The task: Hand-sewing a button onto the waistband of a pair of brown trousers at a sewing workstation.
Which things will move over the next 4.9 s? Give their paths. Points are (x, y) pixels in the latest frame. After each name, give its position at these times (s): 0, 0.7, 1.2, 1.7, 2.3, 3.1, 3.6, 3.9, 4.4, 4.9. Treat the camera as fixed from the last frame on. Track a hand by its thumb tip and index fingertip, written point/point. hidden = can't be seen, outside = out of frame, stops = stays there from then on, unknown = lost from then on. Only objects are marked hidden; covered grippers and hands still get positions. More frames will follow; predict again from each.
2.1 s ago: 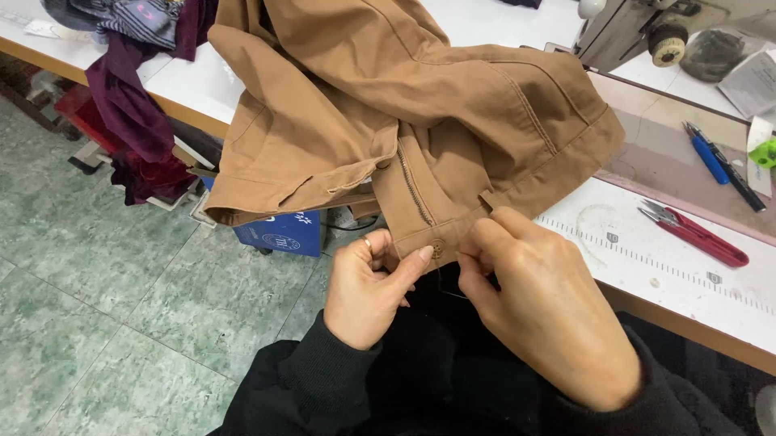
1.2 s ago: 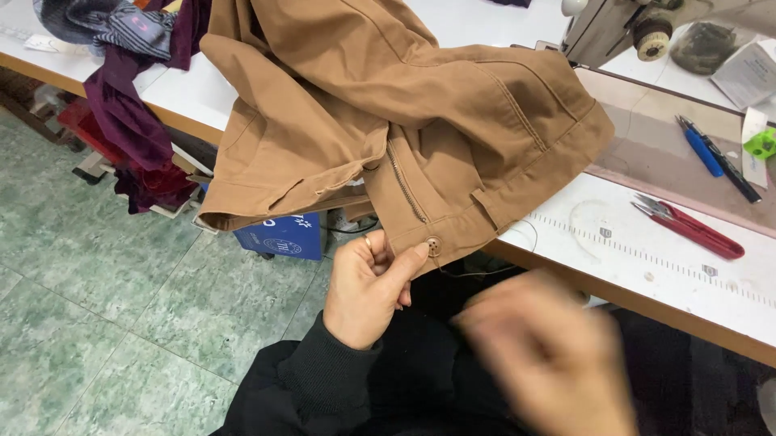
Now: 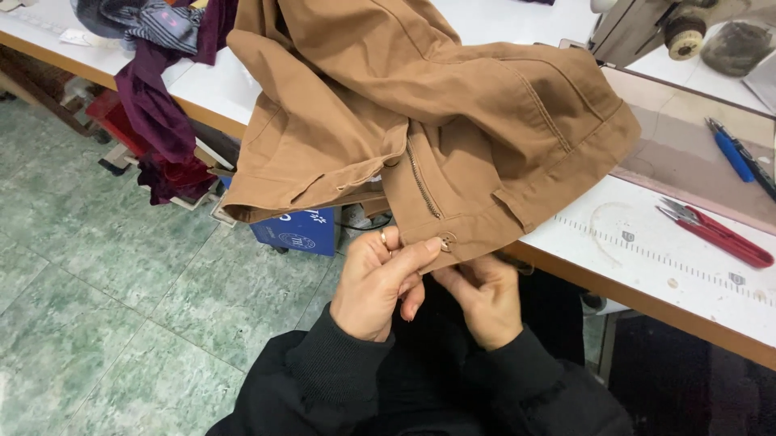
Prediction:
sewing needle with thread: hidden (618, 265) hidden hidden hidden hidden hidden hidden (449, 241) hidden
left hand: (438, 239)/(421, 263) (442, 242)/(409, 266) (434, 243)/(404, 266) (429, 243)/(425, 257) (436, 249)/(437, 251) (441, 245)/(438, 256) (444, 249)/(431, 264) (443, 247)/(432, 260) (443, 249)/(441, 251) (434, 243)/(424, 262)
right hand: (429, 267)/(432, 252) (649, 269)/(646, 270) (764, 263)/(760, 295) (688, 262)/(678, 281) (457, 261)/(457, 254) (457, 254)/(460, 238) (457, 253)/(463, 249) (476, 269)/(474, 271) (461, 240)/(464, 242) outside/(774, 204)

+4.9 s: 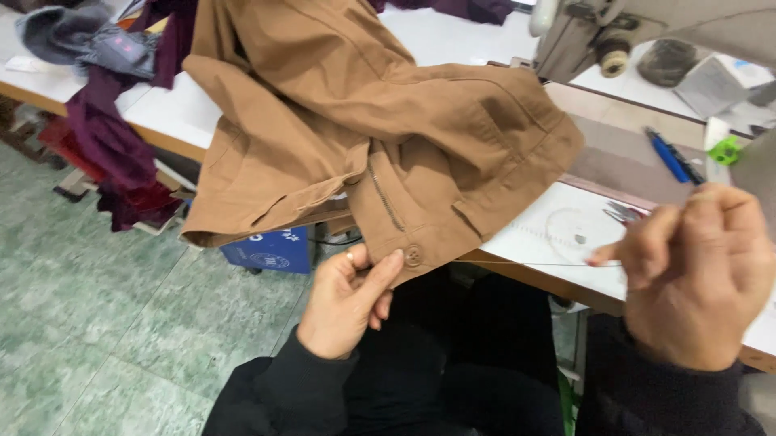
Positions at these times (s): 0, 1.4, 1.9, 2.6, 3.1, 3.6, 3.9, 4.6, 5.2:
sewing needle with thread: hidden (429, 267) (421, 262) stops
left hand: (398, 258)/(390, 278) (402, 258)/(404, 266) (405, 261)/(400, 270) (402, 260)/(399, 256) (399, 260)/(400, 254) (400, 260)/(399, 255) (402, 261)/(400, 257) (402, 261)/(401, 258) (404, 262)/(394, 270)
right hand: (701, 200)/(692, 206) (441, 278)/(439, 285) (440, 273)/(440, 280) (426, 262)/(440, 278) (429, 267)/(449, 280) (424, 265)/(439, 279) (427, 264)/(439, 275) (431, 266)/(454, 278) (423, 260)/(435, 272)

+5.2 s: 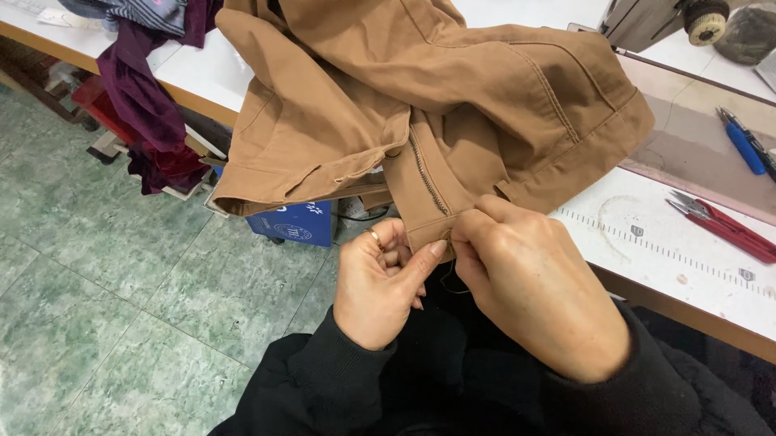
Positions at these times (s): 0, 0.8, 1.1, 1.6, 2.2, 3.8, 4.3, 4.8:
left hand: (440, 245)/(429, 252) (441, 244)/(431, 253) (441, 244)/(413, 268) (445, 235)/(418, 268) (444, 236)/(416, 266) (421, 233)/(419, 259) (435, 235)/(439, 234) (439, 238)/(434, 251)
right hand: (463, 244)/(476, 258) (462, 250)/(473, 255) (567, 178)/(563, 184) (430, 307)/(423, 307) (452, 238)/(455, 225) unknown

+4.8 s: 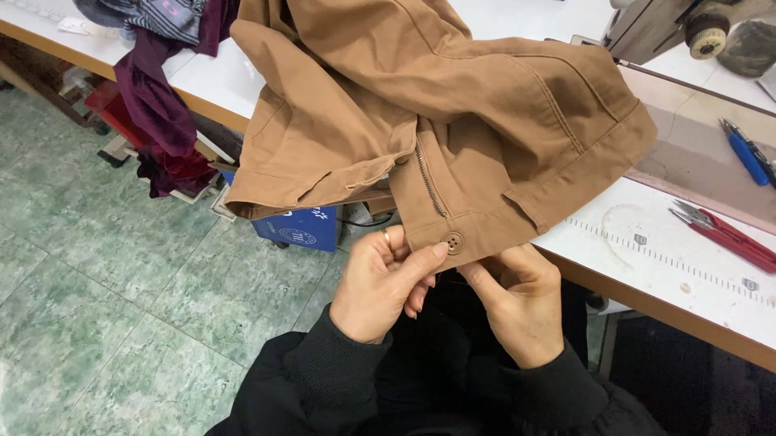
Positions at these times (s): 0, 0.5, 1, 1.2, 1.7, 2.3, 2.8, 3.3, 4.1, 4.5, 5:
left hand: (444, 246)/(439, 258) (448, 246)/(438, 261) (451, 248)/(449, 257) (450, 248)/(452, 251) (449, 251)/(430, 268) (447, 252)/(423, 271) (447, 252)/(445, 253) (447, 254)/(452, 247) (448, 253)/(443, 250) (448, 255)/(443, 247) (448, 253)/(446, 244)
right hand: (464, 259)/(464, 242) (467, 258)/(470, 239) (470, 260)/(472, 248) (482, 279)/(480, 277) (462, 249)/(463, 250) (709, 203)/(704, 208) (671, 224)/(675, 230) (486, 274)/(476, 270) (484, 268)/(490, 278) (475, 259)/(480, 267) (481, 263)/(494, 277)

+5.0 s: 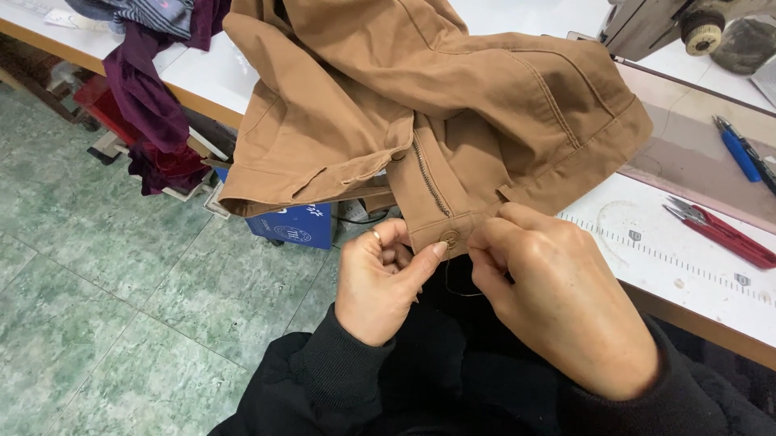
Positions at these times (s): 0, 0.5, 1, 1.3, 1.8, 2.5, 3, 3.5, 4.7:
right hand: (477, 255)/(489, 270) (477, 258)/(492, 272) (473, 252)/(484, 267) (469, 252)/(479, 261) (478, 254)/(495, 270) (468, 248)/(480, 261) (467, 250)/(476, 259) (474, 252)/(482, 260) (441, 260)/(441, 244)

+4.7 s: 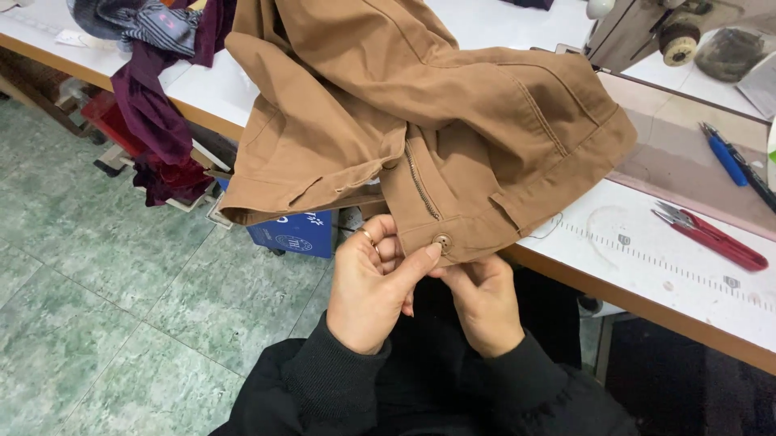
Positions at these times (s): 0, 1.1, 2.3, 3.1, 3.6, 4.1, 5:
sewing needle with thread: hidden (550, 277) hidden hidden (483, 269) (498, 264) hidden
left hand: (437, 246)/(425, 234) (422, 238)/(424, 245) (428, 261)/(423, 235) (422, 253)/(424, 239) (421, 247)/(416, 249) (430, 248)/(415, 269) (424, 246)/(400, 275)
right hand: (435, 265)/(435, 250) (572, 279)/(576, 281) (453, 284)/(455, 273) (441, 281)/(440, 263) (497, 282)/(487, 276) (549, 278)/(547, 278) outside

